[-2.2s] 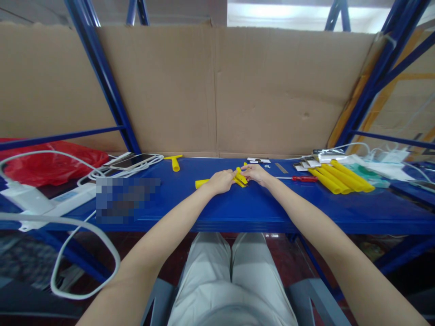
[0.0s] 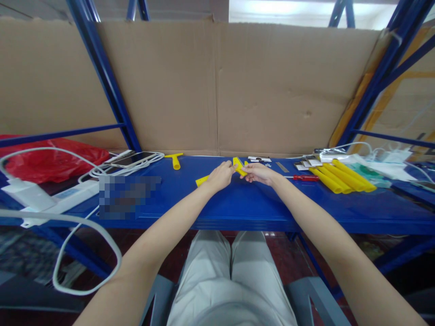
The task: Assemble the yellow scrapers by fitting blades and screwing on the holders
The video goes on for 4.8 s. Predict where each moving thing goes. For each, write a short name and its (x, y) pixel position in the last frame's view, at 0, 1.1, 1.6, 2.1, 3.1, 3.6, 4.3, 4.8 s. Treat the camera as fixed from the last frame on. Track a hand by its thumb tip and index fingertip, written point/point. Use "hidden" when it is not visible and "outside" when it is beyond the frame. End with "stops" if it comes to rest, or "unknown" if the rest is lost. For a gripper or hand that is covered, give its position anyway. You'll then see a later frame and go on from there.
left hand: (233, 171)/(235, 169) (234, 175)/(241, 167) (231, 175)/(243, 167) (234, 175)/(244, 169) stops
right hand: (240, 169)/(240, 170) (242, 173)/(244, 158) (242, 172)/(245, 156) (253, 167)/(256, 157) (273, 170)/(268, 161) (272, 169)/(268, 162) (268, 168)/(264, 162) (267, 169)/(262, 162)

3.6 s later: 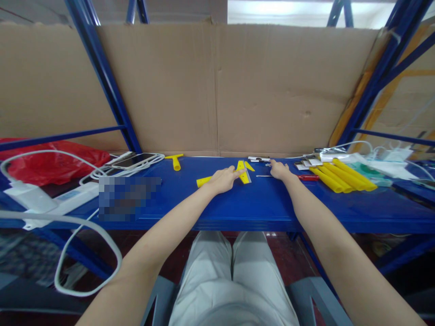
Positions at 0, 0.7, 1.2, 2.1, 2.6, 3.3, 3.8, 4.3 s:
right hand: (273, 169)/(269, 162) (268, 168)/(264, 162) (267, 169)/(262, 162) (267, 168)/(259, 162) (265, 168)/(259, 168) (264, 171)/(263, 172) (262, 167)/(260, 169) (242, 170)/(242, 172)

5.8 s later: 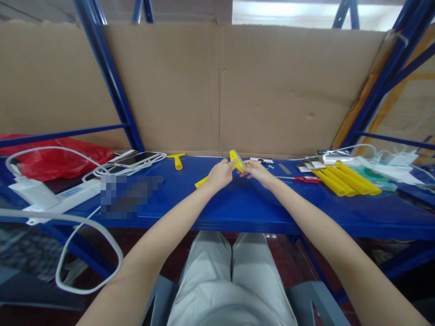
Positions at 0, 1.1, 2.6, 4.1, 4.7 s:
yellow scraper with blade: (219, 173) (226, 176) (228, 176) (224, 171) (224, 167)
yellow blade holder plate: (237, 162) (247, 172) (249, 171) (243, 163) (243, 158)
left hand: (232, 167)/(236, 160) (240, 176)/(247, 170) (238, 177)/(251, 176) (232, 171)/(246, 168) (231, 167)/(245, 164)
right hand: (240, 167)/(239, 165) (244, 166)/(246, 166) (245, 166)/(248, 165) (243, 161)/(249, 164) (245, 160)/(246, 163)

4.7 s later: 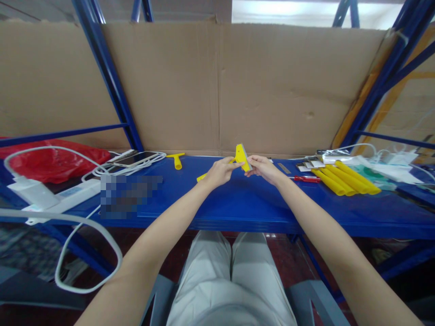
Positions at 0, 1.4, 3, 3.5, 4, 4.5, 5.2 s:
yellow scraper with blade: (224, 167) (219, 164) (226, 176) (225, 175) (224, 175) (229, 180) (228, 181)
yellow blade holder plate: (242, 158) (231, 146) (243, 160) (243, 159) (243, 158) (243, 159) (243, 163)
left hand: (231, 167)/(244, 164) (228, 157)/(231, 148) (237, 166)/(239, 155) (234, 166)/(239, 154) (234, 165)/(238, 153) (240, 167)/(243, 156) (240, 169)/(243, 160)

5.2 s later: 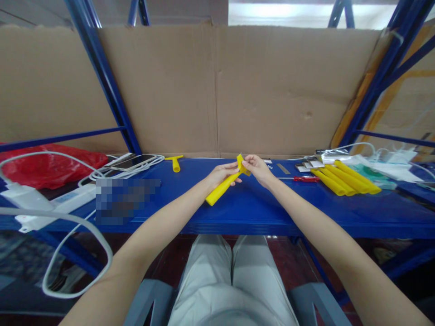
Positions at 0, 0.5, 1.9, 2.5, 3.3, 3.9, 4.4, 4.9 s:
yellow scraper with blade: (227, 183) (227, 184) (220, 177) (220, 177) (217, 179) (217, 177) (216, 178) (213, 179)
yellow blade holder plate: (242, 165) (244, 168) (230, 159) (229, 161) (225, 163) (225, 162) (225, 162) (221, 162)
red-handled screwdriver: (299, 179) (299, 179) (299, 179) (288, 174) (271, 165) (266, 163) (265, 165) (259, 169)
left hand: (238, 171)/(242, 161) (241, 173)/(245, 163) (228, 166)/(227, 155) (228, 166)/(227, 156) (226, 167)/(221, 159) stops
right hand: (239, 161)/(245, 160) (240, 163)/(246, 161) (282, 182)/(279, 173) unknown

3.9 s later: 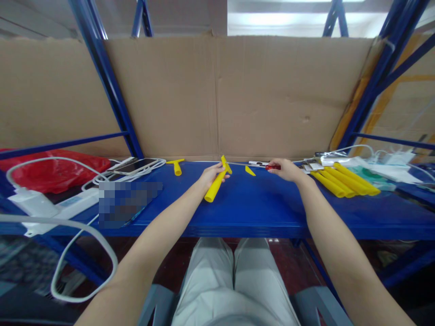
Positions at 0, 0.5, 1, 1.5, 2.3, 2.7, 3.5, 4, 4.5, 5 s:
red-handled screwdriver: (266, 167) (266, 168) (260, 172) (259, 173) (257, 173) stops
right hand: (269, 170)/(267, 169) (268, 171)/(267, 171) (260, 177)/(264, 173) (259, 173)/(265, 178) (257, 175)/(262, 175) (258, 175)/(263, 174) (258, 176)/(262, 176) (257, 176)/(259, 174) (256, 178)/(259, 174) (255, 175)/(258, 177)

